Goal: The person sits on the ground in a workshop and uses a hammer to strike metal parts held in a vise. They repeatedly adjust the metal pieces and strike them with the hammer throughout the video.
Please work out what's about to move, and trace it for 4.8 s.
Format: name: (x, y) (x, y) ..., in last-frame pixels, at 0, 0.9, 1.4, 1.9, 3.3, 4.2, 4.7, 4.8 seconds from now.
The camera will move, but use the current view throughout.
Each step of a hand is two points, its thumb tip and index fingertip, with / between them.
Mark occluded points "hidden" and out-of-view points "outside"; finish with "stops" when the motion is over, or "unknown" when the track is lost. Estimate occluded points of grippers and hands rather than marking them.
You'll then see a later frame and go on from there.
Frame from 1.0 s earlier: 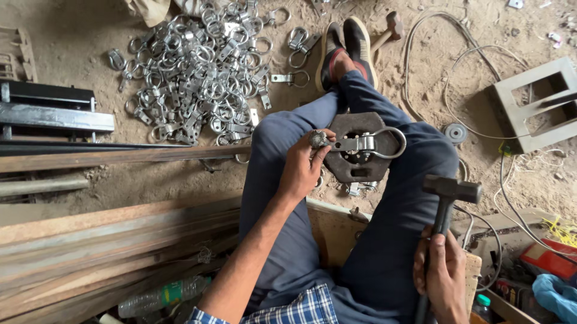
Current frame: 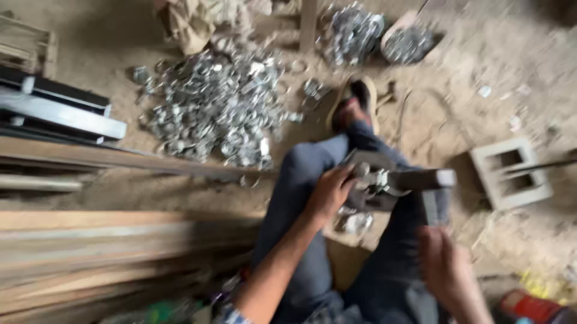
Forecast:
black-handled sledge hammer: (433, 205) (433, 232) (432, 234) (429, 232) (429, 231) (428, 234) (422, 238) (421, 238)
steel punch: (360, 171) (339, 160) (352, 157) (349, 157) (353, 159) (355, 161) (349, 162) (350, 161)
right hand: (424, 223)/(418, 238) (441, 240)/(417, 238) (442, 235)/(413, 233) (438, 234)/(412, 232) (438, 235)/(411, 235) (438, 237)/(411, 237) (433, 237)/(407, 235) (433, 236)/(406, 235)

